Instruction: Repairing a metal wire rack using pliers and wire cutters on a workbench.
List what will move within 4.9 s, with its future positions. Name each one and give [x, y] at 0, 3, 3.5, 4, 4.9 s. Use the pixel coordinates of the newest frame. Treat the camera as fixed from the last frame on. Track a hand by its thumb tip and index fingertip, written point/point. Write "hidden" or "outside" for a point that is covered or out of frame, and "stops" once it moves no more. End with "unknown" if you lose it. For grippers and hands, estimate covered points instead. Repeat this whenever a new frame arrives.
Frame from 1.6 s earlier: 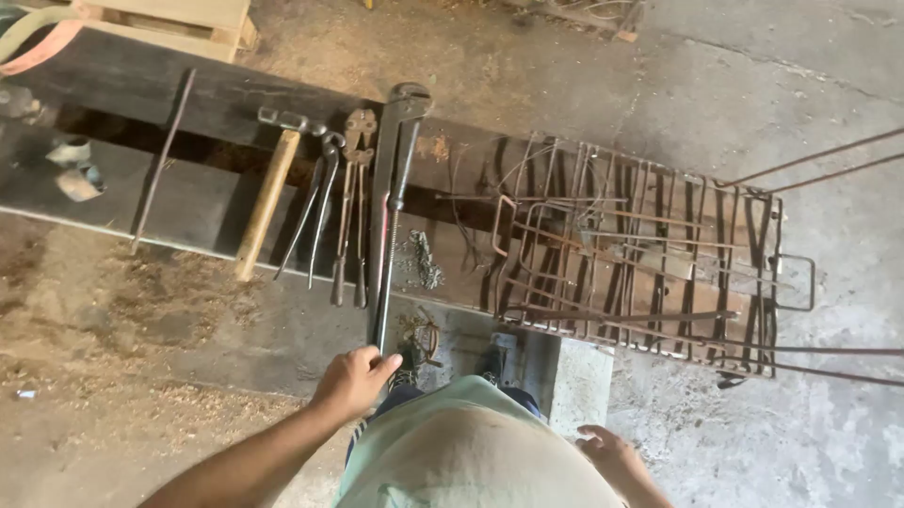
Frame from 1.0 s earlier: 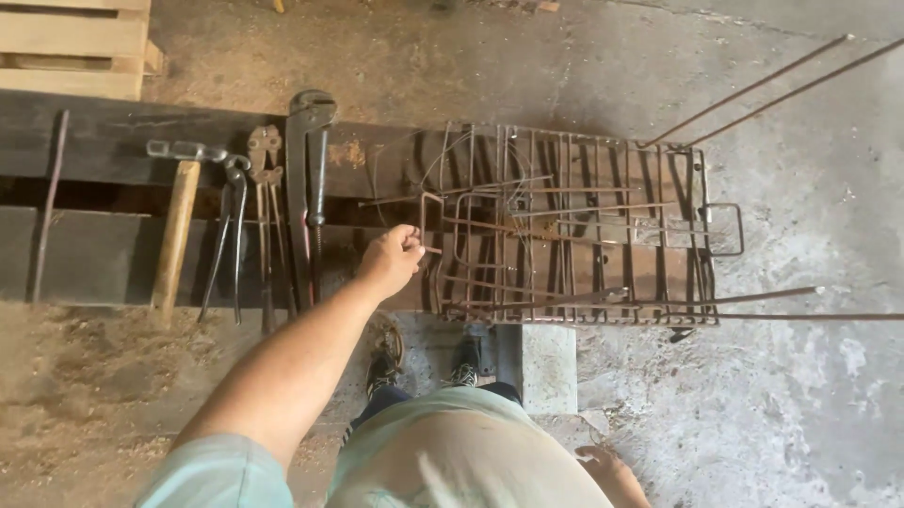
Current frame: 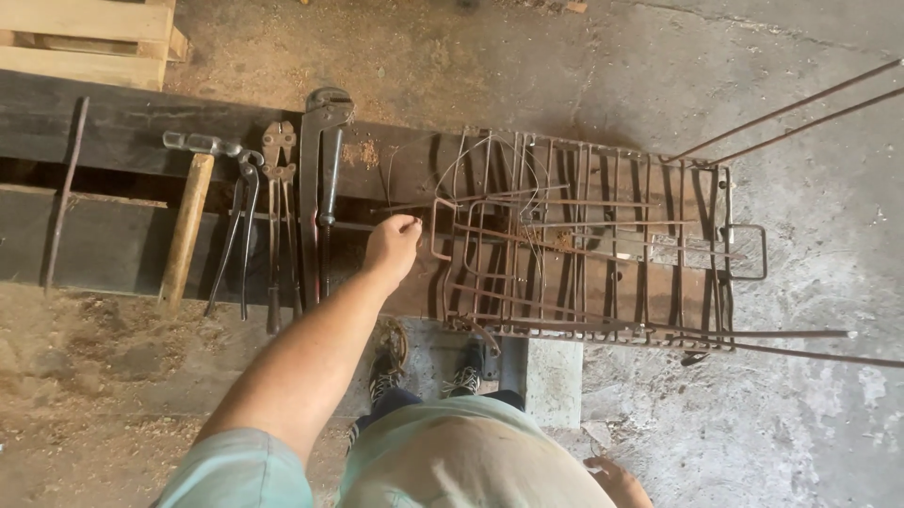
thin bent piece of wire: [422, 169] [439, 161] [388, 182] [370, 152] [318, 188]
left hand: [415, 224]/[415, 221] [445, 154]/[452, 149] [378, 165]/[386, 163] [320, 176]/[331, 172] [156, 283]/[185, 269]

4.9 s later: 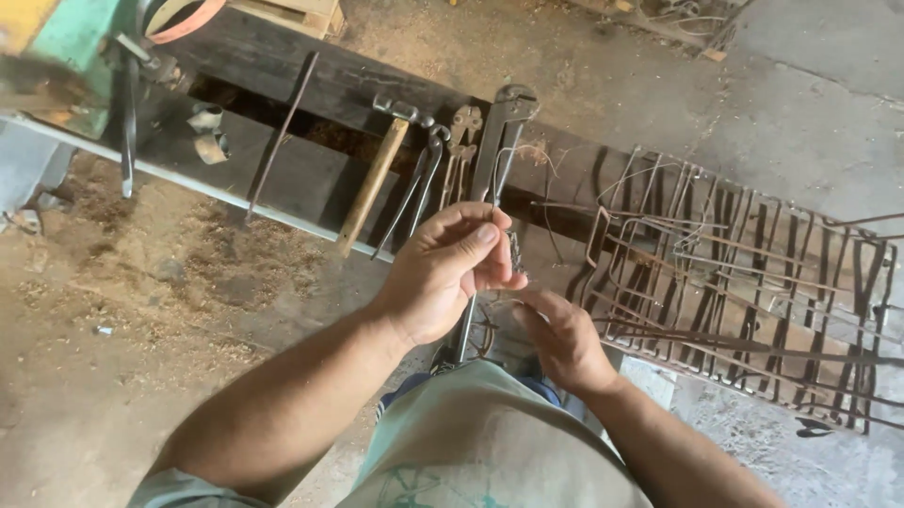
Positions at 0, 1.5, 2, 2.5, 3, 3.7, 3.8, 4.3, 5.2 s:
thin bent piece of wire: [506, 176] [514, 305] [513, 313] [510, 318] [519, 329] [538, 347] [539, 345] [542, 337] [540, 317]
left hand: [493, 224]/[508, 219] [472, 314]/[484, 309] [466, 316]/[471, 314] [485, 309]/[479, 318] [489, 343]/[499, 323] [500, 360]/[511, 354] [503, 360]/[508, 355] [521, 343]/[532, 344] [514, 335]/[523, 335]
right hand: [507, 312]/[505, 295] [556, 346]/[526, 352] [570, 373]/[542, 368] [519, 389]/[491, 394] [511, 396]/[505, 383] [546, 354]/[550, 340] [545, 353]/[548, 342] [555, 346]/[560, 337] [536, 332]/[540, 340]

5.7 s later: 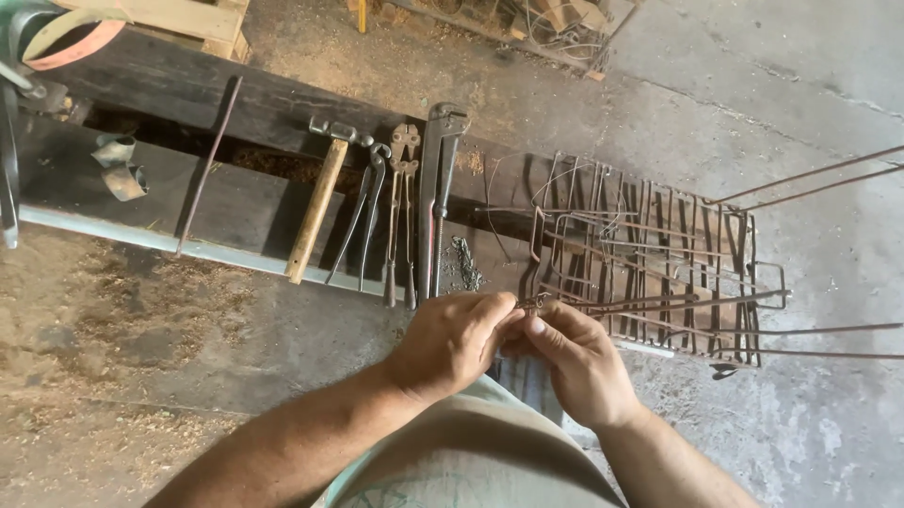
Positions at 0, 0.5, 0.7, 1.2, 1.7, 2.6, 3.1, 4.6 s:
thin bent piece of wire: [534, 302] [538, 319] [541, 326] [533, 317] [533, 321] [536, 329] [536, 324] [593, 364]
left hand: [511, 314]/[509, 325] [524, 331]/[514, 341] [526, 337]/[528, 341] [532, 329]/[525, 349] [527, 313]/[526, 340] [513, 318]/[520, 297] [511, 326]/[525, 308] [563, 346]/[578, 320]
right hand: [532, 323]/[517, 331] [531, 339]/[522, 330] [528, 332]/[519, 322] [531, 319]/[517, 316] [512, 351]/[503, 361] [548, 370]/[534, 382] [547, 360]/[542, 363] [614, 411]/[580, 425]

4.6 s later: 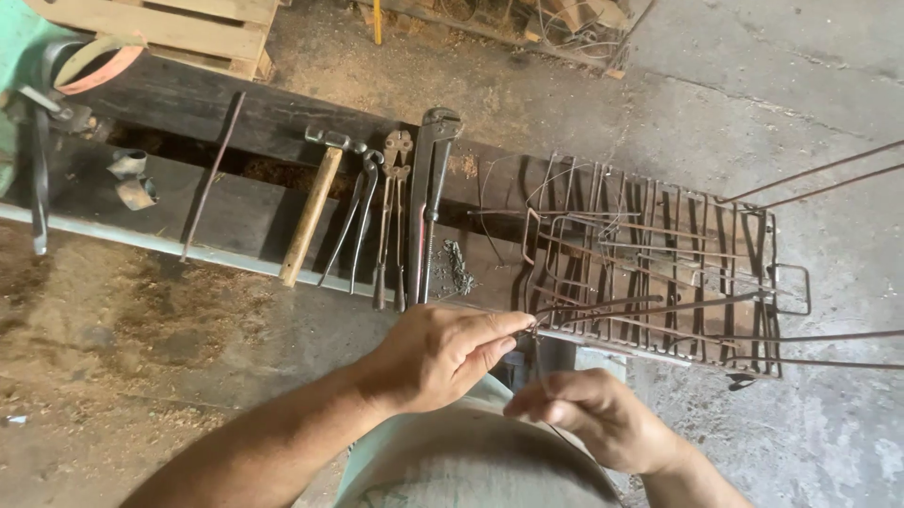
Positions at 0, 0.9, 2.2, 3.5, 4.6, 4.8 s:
thin bent piece of wire: [538, 364] [584, 391] [638, 361] [499, 406] [544, 375] [543, 366]
left hand: [509, 345]/[526, 319] [455, 289]/[453, 297] [627, 369]/[627, 346] [482, 397]/[447, 409] [537, 377]/[505, 387] [527, 373]/[499, 377]
right hand: [552, 413]/[525, 427] [612, 392]/[631, 366] [633, 393]/[609, 382] [512, 419]/[517, 425] [553, 378]/[548, 370] [558, 376]/[552, 370]

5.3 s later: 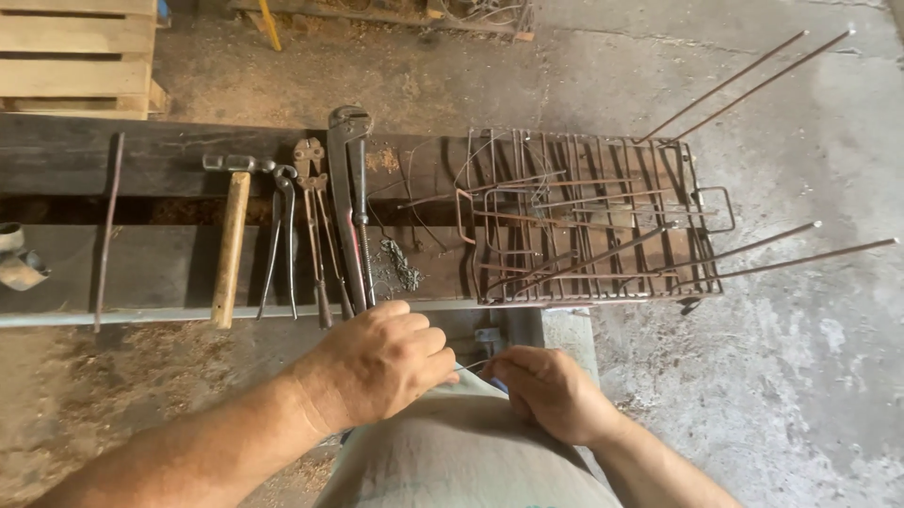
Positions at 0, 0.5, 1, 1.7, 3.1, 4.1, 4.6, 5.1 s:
thin bent piece of wire: [472, 365] [435, 326] [342, 338] hidden [511, 275] [467, 203] stops
left hand: [453, 364]/[414, 377] [436, 353]/[413, 367] [422, 350]/[422, 338] [414, 350]/[420, 345] [507, 295]/[507, 271] [541, 266]/[525, 272] [545, 268]/[536, 264] [538, 276]/[534, 272]
right hand: [498, 366]/[491, 389] [596, 314]/[575, 302] [538, 265]/[531, 262] [540, 257]/[526, 250] [584, 266]/[574, 259] stops

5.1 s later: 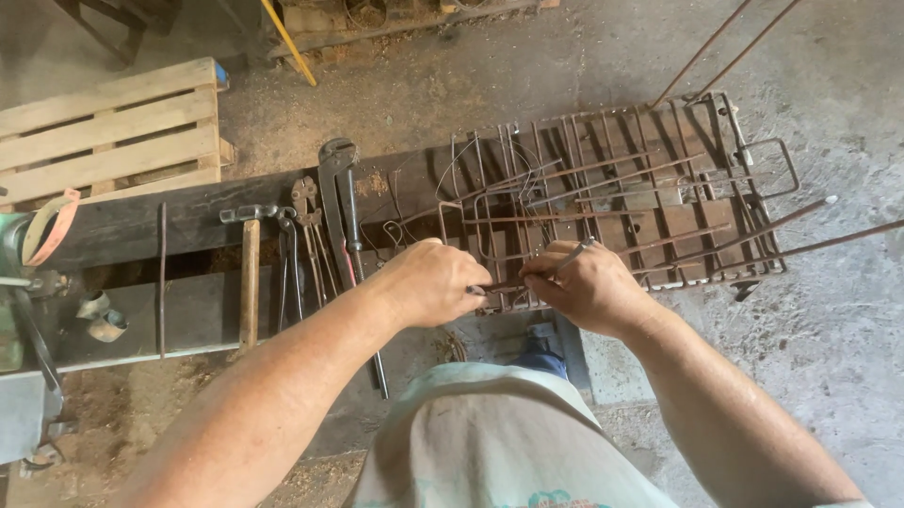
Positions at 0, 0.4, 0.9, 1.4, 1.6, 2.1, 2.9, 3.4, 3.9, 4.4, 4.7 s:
right hand: [534, 284]/[526, 275] [527, 290]/[522, 277] [528, 286]/[529, 269] [536, 287]/[534, 267] [535, 287]/[534, 267] [532, 289]/[534, 274] [536, 289]/[539, 274] [547, 299]/[547, 290] [499, 313]/[498, 302] [497, 303]/[494, 295] [502, 316]/[498, 301]

